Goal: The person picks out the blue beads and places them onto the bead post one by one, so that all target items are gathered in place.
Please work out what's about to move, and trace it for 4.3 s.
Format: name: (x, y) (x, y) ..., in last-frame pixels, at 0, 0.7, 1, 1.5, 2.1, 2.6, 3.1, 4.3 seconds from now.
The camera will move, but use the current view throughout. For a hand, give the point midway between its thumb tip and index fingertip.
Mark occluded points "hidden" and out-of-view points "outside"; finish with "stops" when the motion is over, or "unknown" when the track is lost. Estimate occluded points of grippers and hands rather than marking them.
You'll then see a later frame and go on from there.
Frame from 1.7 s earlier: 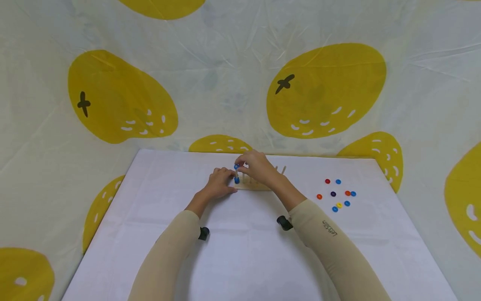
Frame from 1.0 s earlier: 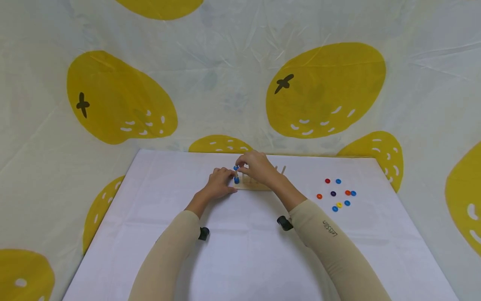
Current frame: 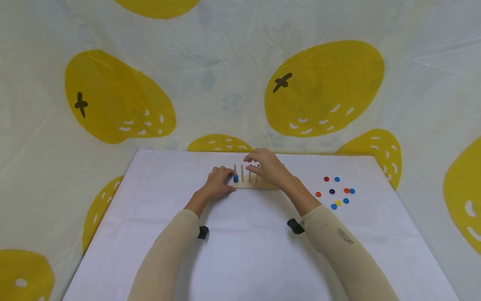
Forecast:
blue bead: (334, 207) (334, 207) (334, 207) (334, 207) (334, 207) (334, 206) (332, 205) (299, 175)
right hand: (250, 165) (286, 171) (304, 178) (328, 195) (335, 208) (338, 209) (337, 207) (304, 177)

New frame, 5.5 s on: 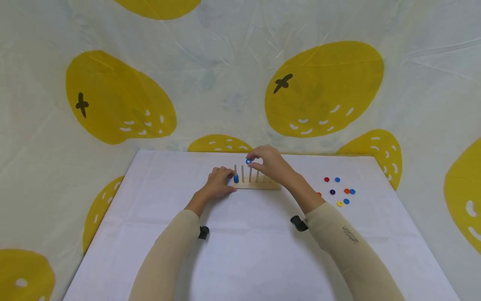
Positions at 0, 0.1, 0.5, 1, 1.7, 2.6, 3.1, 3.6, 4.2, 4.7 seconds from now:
blue bead: (249, 161) (245, 161) (236, 162) (235, 165) (235, 167) (236, 176) stops
right hand: (252, 163) (249, 163) (239, 165) (238, 168) (239, 169) (244, 166) (264, 165) (297, 168) (341, 183) (351, 198)

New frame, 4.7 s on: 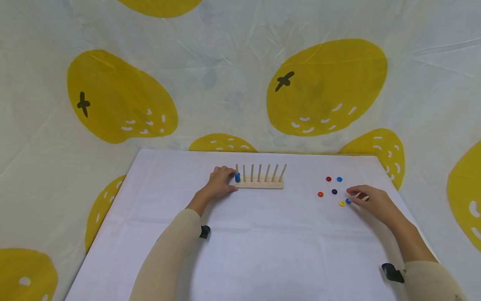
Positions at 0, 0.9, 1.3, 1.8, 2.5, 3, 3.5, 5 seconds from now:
blue bead: (349, 201) (349, 201) (349, 200) (349, 196) (330, 181) (307, 170) (284, 167) (236, 164)
right hand: (353, 197) (354, 204) (354, 204) (353, 199) (335, 183) (312, 173) (288, 170) (241, 166)

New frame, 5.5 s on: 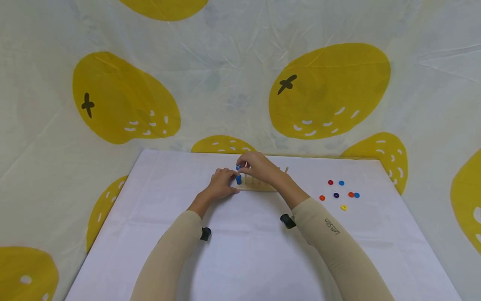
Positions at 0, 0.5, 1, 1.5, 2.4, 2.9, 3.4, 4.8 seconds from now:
right hand: (242, 169) (243, 169) (243, 169) (249, 166) (302, 169) (341, 178) (359, 189) (363, 198)

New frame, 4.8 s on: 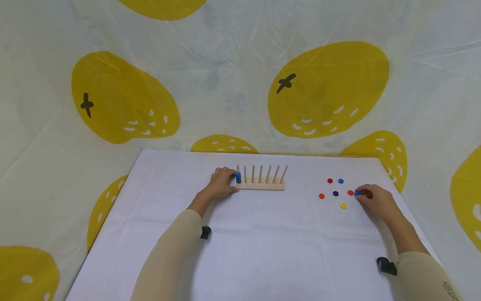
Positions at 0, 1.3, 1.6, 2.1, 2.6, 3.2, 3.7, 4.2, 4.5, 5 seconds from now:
blue bead: (357, 193) (325, 169) (310, 163) (286, 156) (264, 157) (245, 161) (238, 163) stops
right hand: (362, 196) (331, 172) (316, 166) (291, 160) (268, 160) (249, 163) (242, 166) stops

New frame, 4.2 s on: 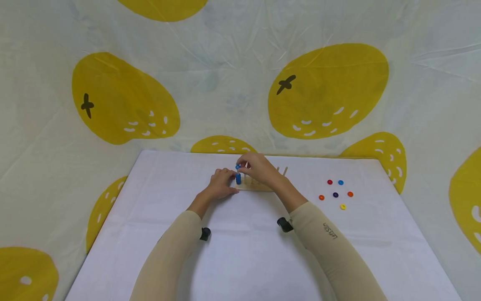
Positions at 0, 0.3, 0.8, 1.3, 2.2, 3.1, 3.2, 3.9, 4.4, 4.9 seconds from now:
right hand: (241, 169) (241, 170) (243, 169) (244, 169) (260, 166) (322, 167) (327, 168) (344, 174) (346, 182) (346, 183)

